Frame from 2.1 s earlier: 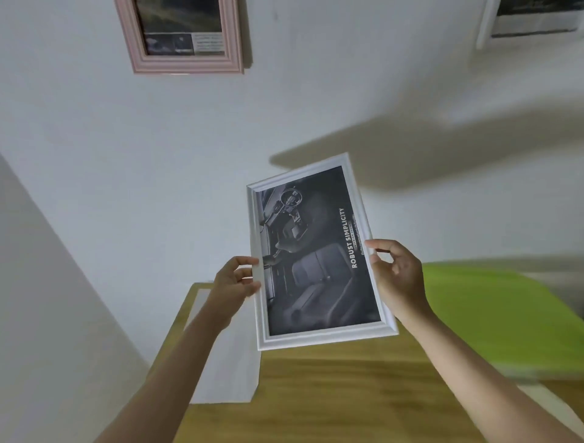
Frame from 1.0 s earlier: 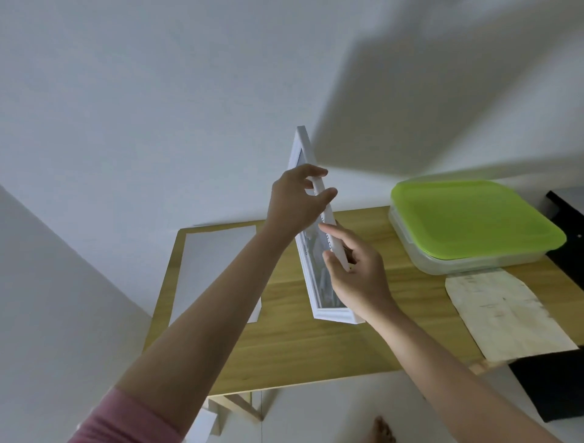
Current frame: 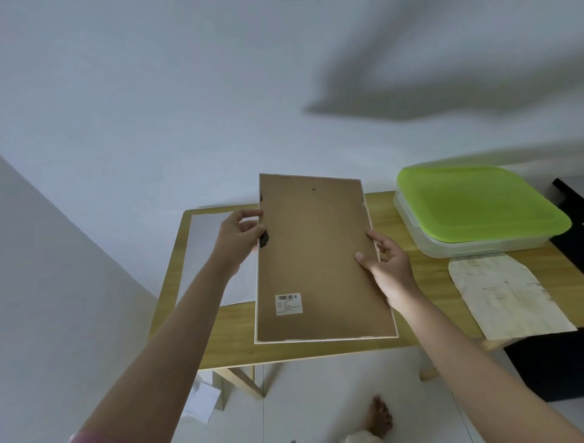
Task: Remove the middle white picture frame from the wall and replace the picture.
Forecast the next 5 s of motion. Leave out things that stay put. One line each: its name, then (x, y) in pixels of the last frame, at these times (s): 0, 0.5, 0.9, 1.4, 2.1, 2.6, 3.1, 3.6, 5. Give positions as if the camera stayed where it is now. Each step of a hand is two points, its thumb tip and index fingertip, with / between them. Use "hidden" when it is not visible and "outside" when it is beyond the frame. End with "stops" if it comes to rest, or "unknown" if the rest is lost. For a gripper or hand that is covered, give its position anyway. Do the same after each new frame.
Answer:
large white picture frame: (319, 256) (341, 270) (340, 264) (340, 265) (340, 264) (339, 263) (338, 265) (302, 264) (298, 265)
large brown backing board: (319, 256) (342, 267) (342, 259) (343, 260) (343, 259) (341, 257) (338, 254) (303, 254) (386, 253)
left hand: (262, 229)/(263, 215) (298, 274)/(294, 252) (303, 265)/(300, 249) (306, 269)/(299, 256) (300, 277)/(302, 261) (299, 276)/(302, 258) (293, 278)/(299, 262) (258, 283)/(264, 263) (347, 266)/(343, 255)
right hand: (356, 255)/(365, 231) (371, 265)/(377, 243) (364, 265)/(373, 247) (364, 294)/(378, 255) (369, 319)/(382, 259) (365, 320)/(382, 258) (358, 316)/(384, 255) (324, 312)/(348, 253) (412, 295)/(423, 261)

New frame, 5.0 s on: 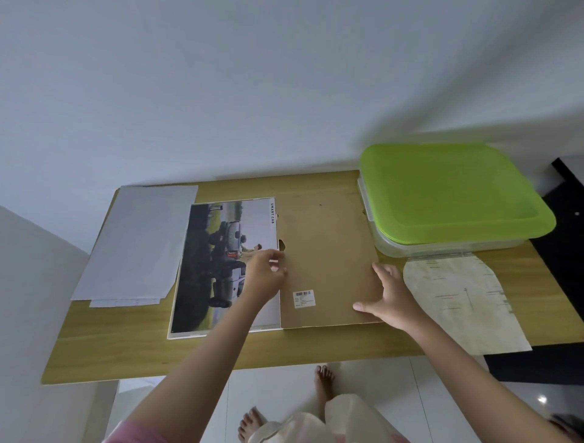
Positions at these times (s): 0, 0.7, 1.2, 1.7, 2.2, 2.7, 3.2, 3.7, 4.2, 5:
double-sided car picture: (228, 265) (228, 265) (228, 265) (228, 265) (231, 261) (229, 259) (221, 236) (272, 292) (427, 359) (496, 309)
left hand: (283, 266)/(283, 253) (296, 291)/(287, 260) (266, 276)/(256, 260) (220, 314)/(181, 310) (216, 310)/(176, 311) (216, 310)/(176, 307) (198, 303)/(176, 297) (226, 325)/(222, 299) (348, 343)/(347, 321) (418, 306)/(411, 298)
right hand: (352, 303)/(374, 261) (354, 297)/(365, 262) (328, 278)/(334, 259) (262, 231)/(268, 207) (262, 232)/(266, 204) (263, 234)/(260, 211) (273, 220)/(265, 199) (363, 270)/(378, 253) (527, 391)/(548, 377) (566, 331)/(579, 320)

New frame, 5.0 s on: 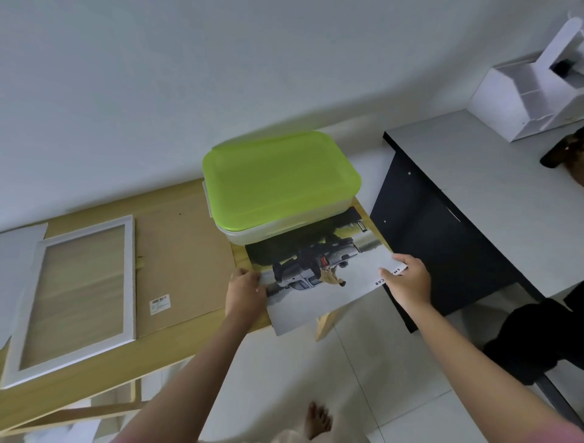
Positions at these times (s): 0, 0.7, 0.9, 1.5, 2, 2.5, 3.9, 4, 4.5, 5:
double-sided car picture: (319, 267) (332, 268) stops
white Document Frame A4 sheet: (16, 274) (16, 274) (16, 274) (16, 274) outside outside (68, 294) (69, 293) (63, 294) (45, 291)
left hand: (263, 283)/(262, 278) (234, 276)/(230, 270) (142, 288)/(142, 285) outside outside outside (16, 368)/(10, 367) (17, 369)/(12, 368) (13, 367)/(13, 366) (68, 320)/(66, 318)
right hand: (381, 269)/(392, 258) (335, 267)/(340, 257) (241, 263)/(244, 256) outside (11, 250)/(33, 228) (2, 245)/outside (118, 251)/(125, 232) (115, 252)/(126, 233) (113, 255)/(125, 234) (161, 255)/(169, 242)

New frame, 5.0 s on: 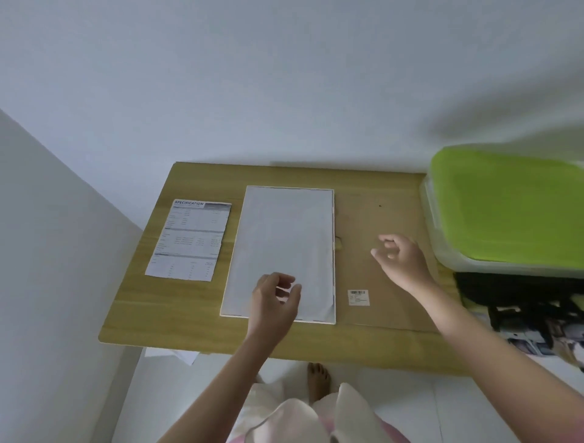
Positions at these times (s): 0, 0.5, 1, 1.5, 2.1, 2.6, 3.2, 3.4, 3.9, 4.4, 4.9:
large brown backing board: (383, 258) (383, 258) (379, 259) (373, 253) (284, 250) stops
left hand: (297, 285)/(294, 281) (367, 298)/(349, 278) (364, 289)/(344, 268) (329, 285)/(333, 266) (230, 284)/(233, 263) (229, 285)/(229, 263) (232, 295)/(229, 269) (232, 297)/(230, 269) (235, 299)/(232, 271) (235, 312)/(233, 269) (246, 263)/(236, 232)
right hand: (374, 249)/(379, 236) (421, 301)/(433, 284) (411, 292)/(430, 272) (400, 279)/(422, 260) (306, 271)/(328, 253) (297, 270)/(319, 253) (296, 283)/(316, 260) (297, 283)/(316, 260) (299, 302)/(316, 260) (300, 307)/(319, 259) (301, 243)/(319, 218)

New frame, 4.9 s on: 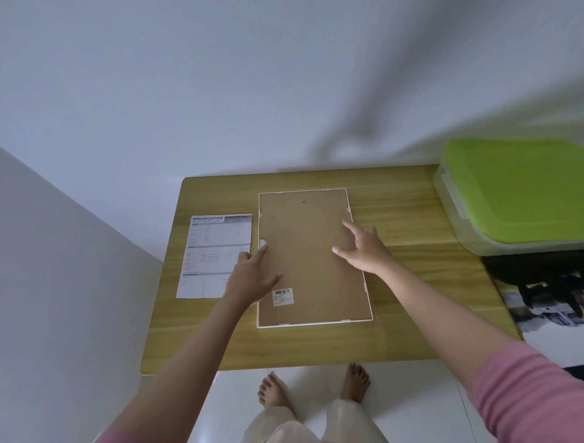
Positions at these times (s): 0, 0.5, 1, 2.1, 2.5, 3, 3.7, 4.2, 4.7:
large white picture frame: (308, 254) (310, 251) (315, 171) (383, 31) (345, 83) (338, 12) outside outside outside
large brown backing board: (308, 254) (309, 251) (315, 170) hidden hidden hidden hidden hidden hidden
white Document Frame A4 sheet: hidden hidden hidden (362, 33) (342, 89) (339, 28) outside outside outside
left hand: (281, 273)/(265, 243) (278, 268)/(265, 242) (269, 211)/(266, 180) (365, 149)/(361, 119) (300, 108)/(282, 68) (222, 50)/outside outside outside outside
right hand: (333, 247)/(345, 220) (328, 239)/(343, 216) (347, 163)/(365, 130) (386, 22)/outside (453, 55)/outside outside unknown

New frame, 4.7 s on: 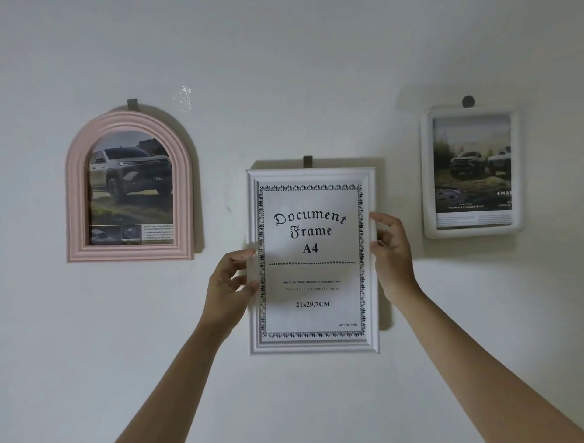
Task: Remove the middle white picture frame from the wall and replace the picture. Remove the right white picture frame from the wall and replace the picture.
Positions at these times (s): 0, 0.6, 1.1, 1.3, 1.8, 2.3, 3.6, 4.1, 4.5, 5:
small rounded white picture frame: (472, 171) (472, 171) (472, 171) (472, 171) (471, 172) (467, 188) outside outside outside outside
left hand: (257, 285)/(256, 258) (253, 274)/(244, 247) (363, 236)/(354, 209) (418, 226)/(409, 201) (431, 227)/(446, 193) (414, 252)/(427, 212) outside outside outside outside
right hand: (372, 246)/(368, 215) (364, 254)/(367, 222) (480, 225)/(483, 196) (518, 213)/(527, 186) (509, 215)/(513, 183) (530, 216)/(519, 200) outside outside outside outside

